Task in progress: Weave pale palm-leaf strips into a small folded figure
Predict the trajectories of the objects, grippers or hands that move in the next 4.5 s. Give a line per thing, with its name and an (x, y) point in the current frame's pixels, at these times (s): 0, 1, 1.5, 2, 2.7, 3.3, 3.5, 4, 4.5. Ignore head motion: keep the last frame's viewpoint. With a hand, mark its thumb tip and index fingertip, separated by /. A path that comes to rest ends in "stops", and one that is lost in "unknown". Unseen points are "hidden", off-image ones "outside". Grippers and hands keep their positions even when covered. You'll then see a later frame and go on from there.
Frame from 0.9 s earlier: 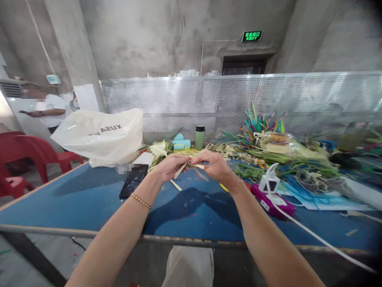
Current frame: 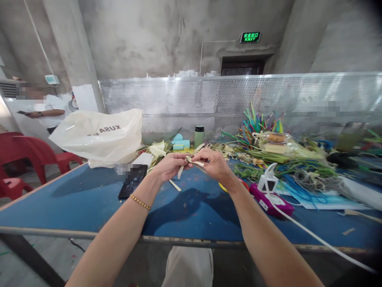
pale woven palm-leaf figure: (188, 160) (186, 158) (187, 157) (188, 154) (189, 158) (190, 161) (189, 160) (186, 152) (189, 155)
left hand: (190, 165)/(194, 158) (191, 157)/(191, 151) (187, 157)/(186, 154) (187, 155)/(188, 154) (192, 157)/(194, 159) (195, 159)/(194, 156) (193, 159)/(192, 153) (186, 155)/(184, 147) (192, 156)/(191, 149)
right hand: (191, 163)/(191, 162) (191, 160)/(185, 157) (195, 160)/(187, 163) (192, 157)/(192, 160) (189, 158)/(193, 161) (192, 160)/(193, 164) (194, 158)/(195, 161) (185, 163)/(181, 163) (191, 155)/(194, 160)

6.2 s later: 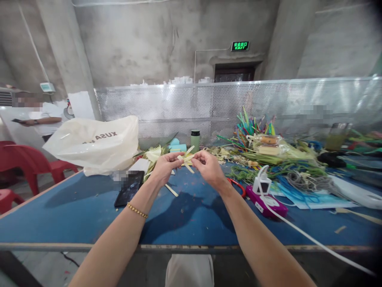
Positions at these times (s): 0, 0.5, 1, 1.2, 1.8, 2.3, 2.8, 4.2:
pale woven palm-leaf figure: (185, 159) (183, 159) (186, 161) (187, 162) (187, 163) (186, 164) (182, 163) (188, 169)
left hand: (185, 161)/(185, 155) (185, 160)/(185, 155) (189, 165)/(189, 156) (190, 169)/(191, 156) (190, 167)/(189, 163) (191, 167)/(185, 173) (184, 165)/(180, 168) (189, 171)/(185, 175)
right hand: (192, 160)/(193, 161) (191, 160)/(186, 161) (189, 160)/(189, 161) (190, 163)/(191, 164) (191, 163)/(191, 165) (189, 164)/(189, 165) (200, 151)/(197, 158) (192, 167)/(190, 170)

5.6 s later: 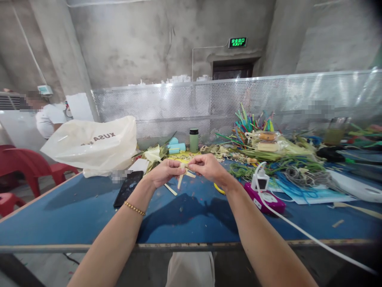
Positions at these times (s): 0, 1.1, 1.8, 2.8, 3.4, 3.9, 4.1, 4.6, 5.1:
pale woven palm-leaf figure: (185, 168) (184, 174) (182, 183) (188, 179) (186, 165) stops
left hand: (186, 171)/(182, 175) (188, 180)/(183, 182) (188, 190)/(182, 190) (191, 183)/(184, 183) (186, 165)/(179, 173) (187, 167)/(178, 177) (187, 165)/(179, 175) (188, 160)/(179, 171) (189, 161)/(180, 172)
right hand: (189, 167)/(189, 170) (188, 173)/(186, 172) (186, 180)/(185, 182) (182, 169)/(183, 169) (189, 155)/(191, 165) (187, 160)/(191, 165) (186, 159)/(190, 167) (187, 158)/(190, 164) (188, 156)/(190, 160)

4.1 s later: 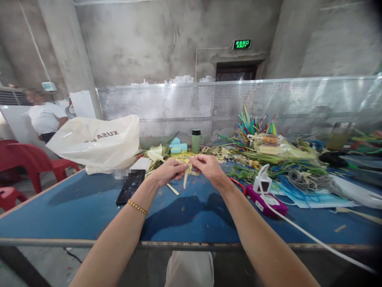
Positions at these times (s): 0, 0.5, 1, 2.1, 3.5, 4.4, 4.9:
left hand: (190, 165)/(181, 175) (191, 160)/(181, 171) (192, 161)/(182, 172) (191, 160)/(191, 169) (193, 162)/(193, 165) (188, 159)/(186, 158) (191, 160)/(187, 166)
right hand: (189, 160)/(193, 167) (190, 158)/(193, 164) (191, 157)/(193, 161) (192, 154)/(194, 158) (195, 152)/(196, 153) (191, 160)/(191, 164) (189, 162)/(193, 168)

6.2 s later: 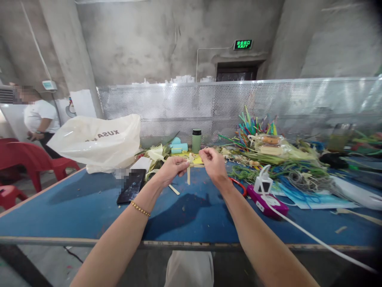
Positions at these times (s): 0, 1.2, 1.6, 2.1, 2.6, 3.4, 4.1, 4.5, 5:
left hand: (193, 163)/(186, 170) (187, 158)/(184, 163) (187, 158)/(184, 159) (198, 170)/(195, 172) (196, 169)/(194, 174) (191, 159)/(185, 160) (189, 157)/(184, 159) (189, 160)/(185, 162) (185, 163)/(186, 165)
right hand: (200, 151)/(201, 155) (188, 164)/(191, 170) (188, 164)/(193, 172) (193, 163)/(194, 165) (194, 159)/(195, 162) (192, 161)/(193, 163) (193, 160)/(190, 163) (193, 161)/(195, 167) (193, 163)/(195, 168)

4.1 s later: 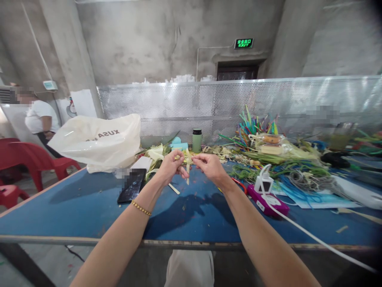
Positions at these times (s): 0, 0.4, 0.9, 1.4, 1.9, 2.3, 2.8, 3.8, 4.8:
left hand: (189, 156)/(184, 158) (189, 159)/(186, 162) (186, 162)/(186, 164) (186, 162)/(188, 164) (187, 162)/(191, 163) (187, 165)/(193, 166) (190, 162)/(194, 161) (195, 164)/(194, 166) (191, 163)/(188, 165)
right hand: (193, 160)/(191, 162) (193, 161)/(195, 166) (193, 162)/(195, 168) (192, 161)/(195, 168) (192, 160)/(192, 162) (193, 162)/(198, 163) (195, 157)/(201, 157) (192, 157)/(195, 165) (193, 162)/(195, 164)

